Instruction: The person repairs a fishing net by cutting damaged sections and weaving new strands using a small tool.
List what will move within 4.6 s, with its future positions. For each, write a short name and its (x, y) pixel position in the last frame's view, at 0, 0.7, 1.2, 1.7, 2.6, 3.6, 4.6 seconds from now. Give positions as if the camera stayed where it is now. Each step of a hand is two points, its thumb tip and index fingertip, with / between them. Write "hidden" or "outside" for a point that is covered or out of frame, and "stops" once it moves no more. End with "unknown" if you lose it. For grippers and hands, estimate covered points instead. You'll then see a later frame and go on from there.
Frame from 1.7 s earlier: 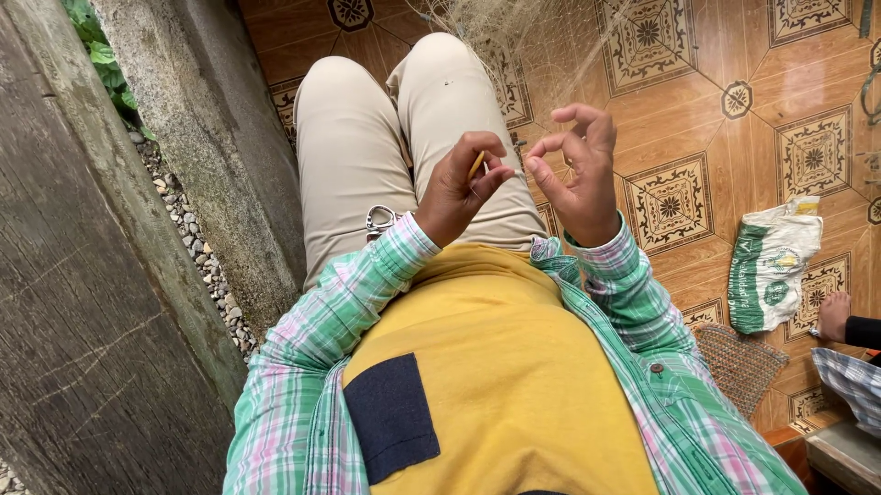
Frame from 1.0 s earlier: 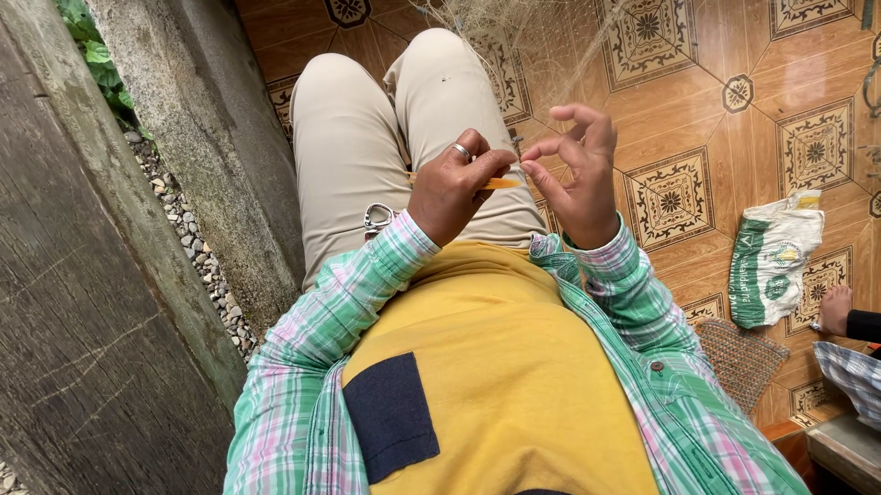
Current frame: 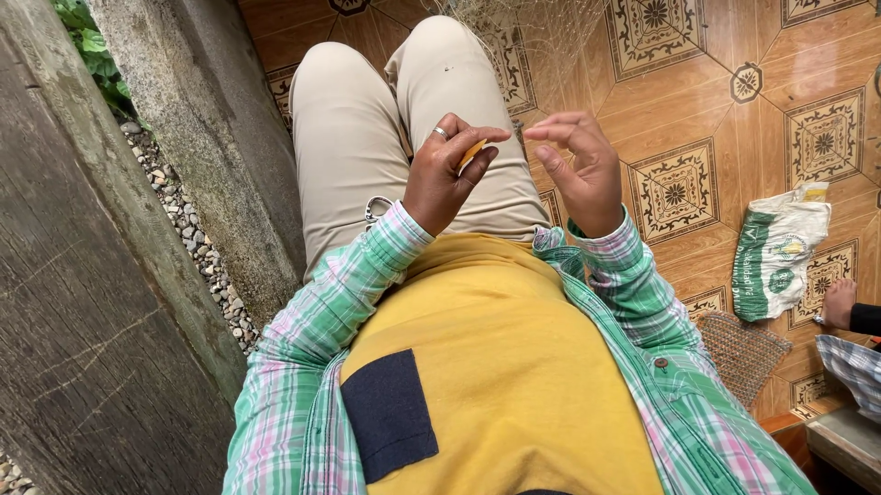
yellow-orange netting needle: (471, 153) (461, 149) (467, 153) (467, 151) (473, 150) (478, 142) (500, 160)
white nylon fishing net: (530, 25) (531, 31) (532, 35) (535, 32) (526, 0) outside outside
left hand: (495, 148)/(506, 132) (492, 146)/(502, 130) (493, 149)/(506, 132) (492, 150)/(507, 132) (505, 155)/(525, 138) (478, 146)/(493, 102) (493, 144)/(470, 159)
right hand: (536, 146)/(528, 132) (535, 148)/(528, 126) (529, 157)/(519, 126) (535, 150)/(526, 128) (549, 142)/(545, 144) (530, 148)/(524, 149) (521, 158)/(515, 156)

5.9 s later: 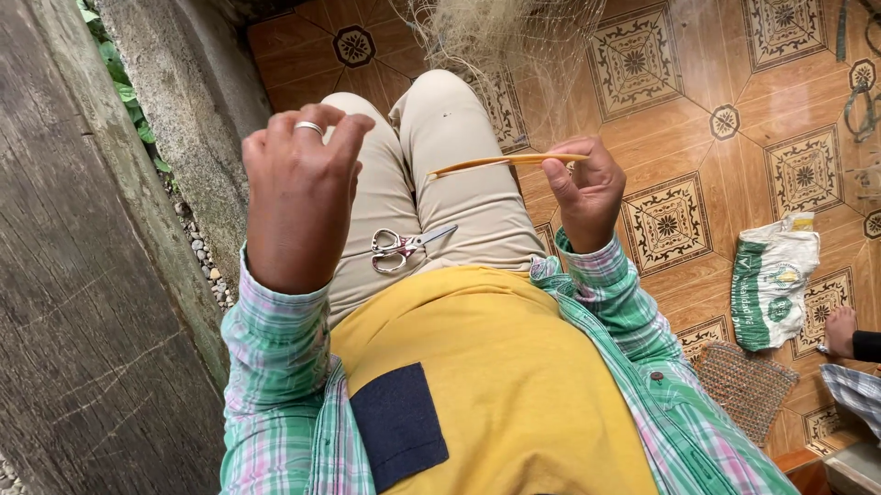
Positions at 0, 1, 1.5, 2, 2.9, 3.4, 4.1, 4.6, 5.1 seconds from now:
yellow-orange netting needle: (507, 161) (494, 173) (524, 217) (520, 238) (539, 257) (549, 245) (407, 131) (392, 117) (408, 173)
white nylon fishing net: (502, 39) (492, 70) (493, 81) (487, 78) (487, 63) (498, 47) (496, 48) (500, 65) (517, 80)
left hand: (348, 168)/(366, 128) (548, 224)/(556, 232) (575, 291)/(579, 307) (572, 305)/(573, 323) (589, 347)/(589, 360) (588, 342)/(590, 340) (351, 121)/(349, 118) (335, 108)/(336, 102) (393, 131)/(393, 130)
right hand: (545, 160)/(551, 159) (489, 179)/(497, 163) (507, 174)/(496, 169) (498, 173)/(495, 169) (512, 150)/(516, 152) (540, 154)/(541, 152) (543, 155)/(547, 154) (545, 163)/(551, 160) (549, 161)/(554, 158)

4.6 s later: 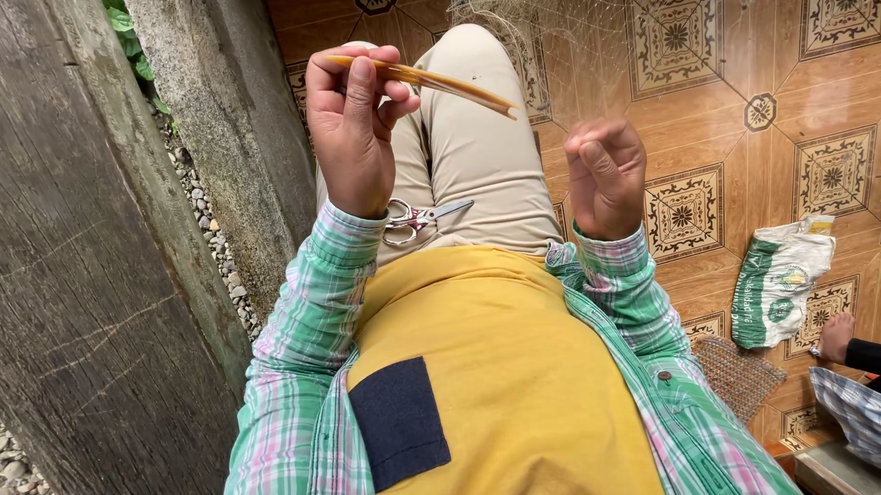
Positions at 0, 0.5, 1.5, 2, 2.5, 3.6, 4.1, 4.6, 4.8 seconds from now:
yellow-orange netting needle: (424, 78) (432, 144) (496, 164) (471, 131) (470, 129) (521, 162) (541, 167) (602, 182) (538, 126)
white nylon fishing net: (551, 28) (567, 48) (578, 58) (574, 57) (577, 64) (575, 52) (571, 44) (571, 46) (566, 52)
left hand: (361, 63)/(361, 56) (421, 94)/(421, 94) (489, 176)/(484, 169) (465, 146)/(461, 137) (458, 141)/(462, 134) (502, 147)/(495, 162) (527, 158)/(520, 162) (559, 175)/(574, 177) (581, 192)/(579, 199)
right hand: (586, 146)/(592, 144) (592, 145)/(596, 142) (628, 95)/(635, 92) (617, 109)/(623, 107) (583, 126)/(595, 123) (541, 175)/(549, 175) (545, 179)/(551, 179) (539, 175)/(548, 185) (545, 179)/(550, 182)

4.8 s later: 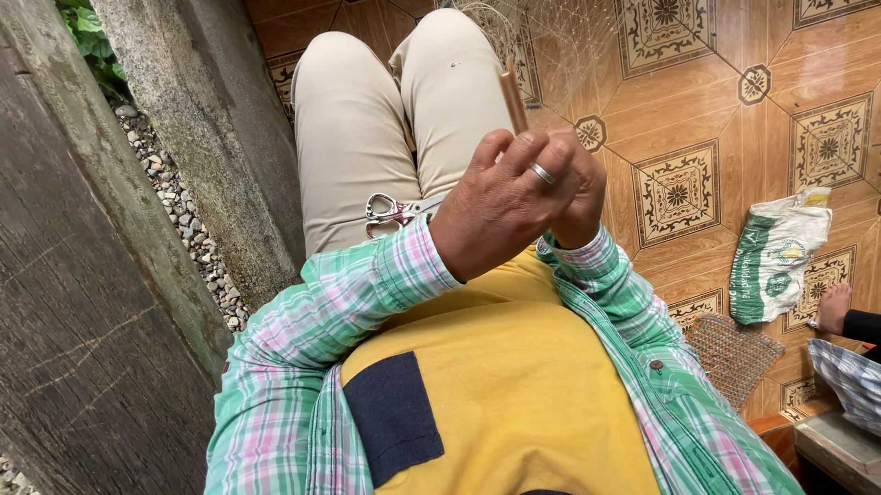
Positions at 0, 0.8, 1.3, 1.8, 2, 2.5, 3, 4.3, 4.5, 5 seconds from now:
yellow-orange netting needle: (516, 110) (575, 221) (543, 184) (514, 149) (509, 140) (532, 143) (466, 207) (496, 194) (491, 203) (507, 241)
white nylon fishing net: (544, 30) (539, 35) (542, 42) (549, 42) (551, 43) (539, 23) (527, 11) (527, 12) (527, 3) (527, 3)
left hand: (563, 177)/(561, 184) (601, 292)/(603, 293) (571, 261)/(575, 261) (499, 163)/(520, 137) (496, 153)/(510, 131) (517, 150)/(533, 106) (470, 202)/(505, 193) (504, 191)/(517, 157) (496, 210)/(489, 187) (513, 240)/(491, 239)
right hand: (528, 165)/(535, 168) (532, 151)/(539, 153) (558, 135)/(562, 137) (546, 142)/(554, 144) (543, 145)/(550, 146) (527, 147)/(534, 145) (535, 126)/(541, 126) (540, 124)/(548, 124) (540, 124)/(546, 126) (535, 129)/(541, 131)

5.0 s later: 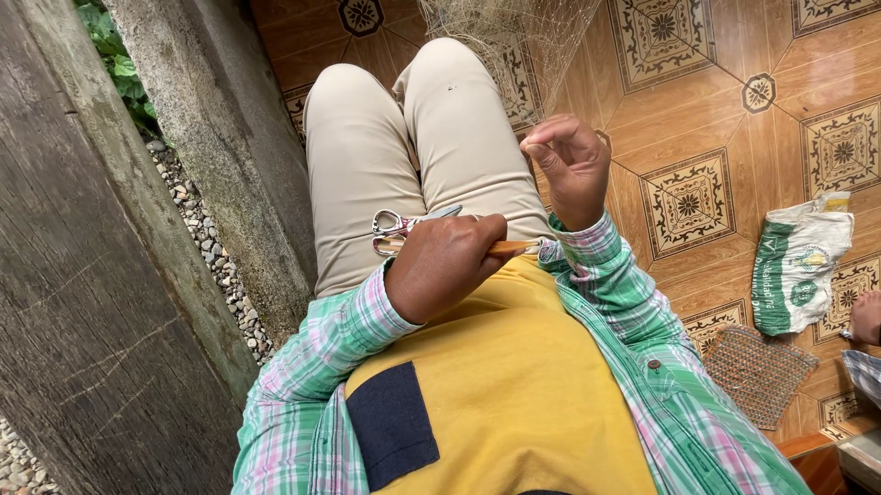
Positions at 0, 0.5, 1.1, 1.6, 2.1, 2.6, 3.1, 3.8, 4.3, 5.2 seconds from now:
yellow-orange netting needle: (504, 247) (498, 257) (435, 183) (444, 186) (480, 221) (479, 225) (450, 100) (563, 119) (557, 172) (532, 142)
white nylon fishing net: (512, 28) (512, 27) (510, 29) (509, 28) (510, 30) (510, 28) outside outside outside outside
left hand: (510, 247)/(489, 247) (518, 247)/(495, 252) (453, 176)/(433, 196) (460, 182)/(439, 197) (492, 224)/(475, 226) (485, 229)/(478, 229) (478, 98)/(473, 34) (589, 134)/(600, 146) (581, 190)/(624, 159) (550, 163)/(587, 139)
right hand: (526, 142)/(533, 143) (527, 147)/(534, 151) (534, 162)/(539, 158) (554, 152)/(540, 155) (561, 131)/(557, 148) (564, 128)/(560, 143) (537, 200)/(537, 206) (672, 141)/(682, 97) (700, 188)/(698, 186) (800, 205)/(799, 155)

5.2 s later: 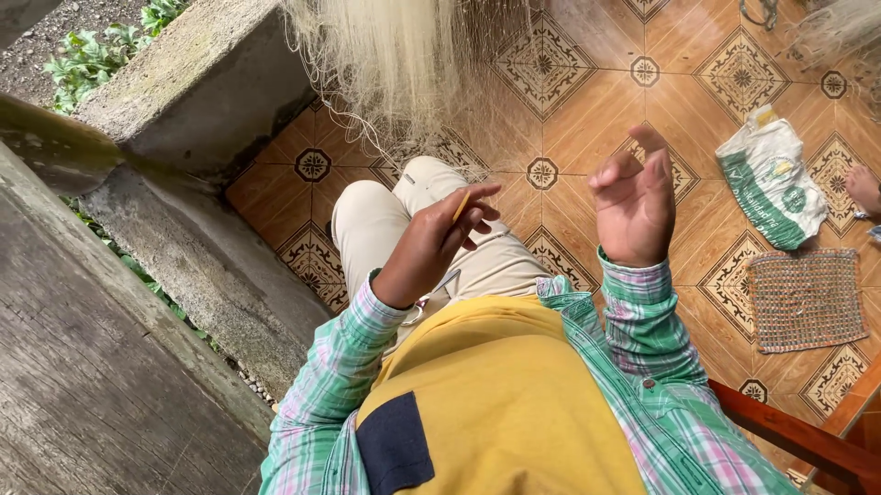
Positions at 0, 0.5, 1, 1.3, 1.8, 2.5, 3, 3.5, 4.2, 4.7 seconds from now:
yellow-orange netting needle: (461, 206) (431, 208) (422, 225) (449, 260) (463, 287) (435, 287) (481, 295) (464, 257) (464, 209) (452, 223)
white nylon fishing net: (406, 66) (419, 66) (417, 77) (424, 78) (422, 80) (435, 89) (433, 93) (431, 102) (427, 110) (424, 117)
left hand: (480, 214)/(496, 187) (448, 207)/(457, 174) (422, 232)/(408, 179) (453, 265)/(451, 255) (478, 280)/(474, 286) (465, 265)/(477, 271) (519, 283)/(528, 290) (492, 251)/(503, 256) (491, 216)/(483, 213) (473, 219)/(464, 217)
right hand: (658, 159)/(640, 129) (653, 148)/(636, 122) (598, 154)/(587, 138) (587, 159)/(578, 140) (564, 167)/(541, 169) (635, 144)/(618, 130) (544, 176)/(533, 156) (539, 182)/(520, 169) (530, 185)/(526, 177) (537, 160)/(542, 159)

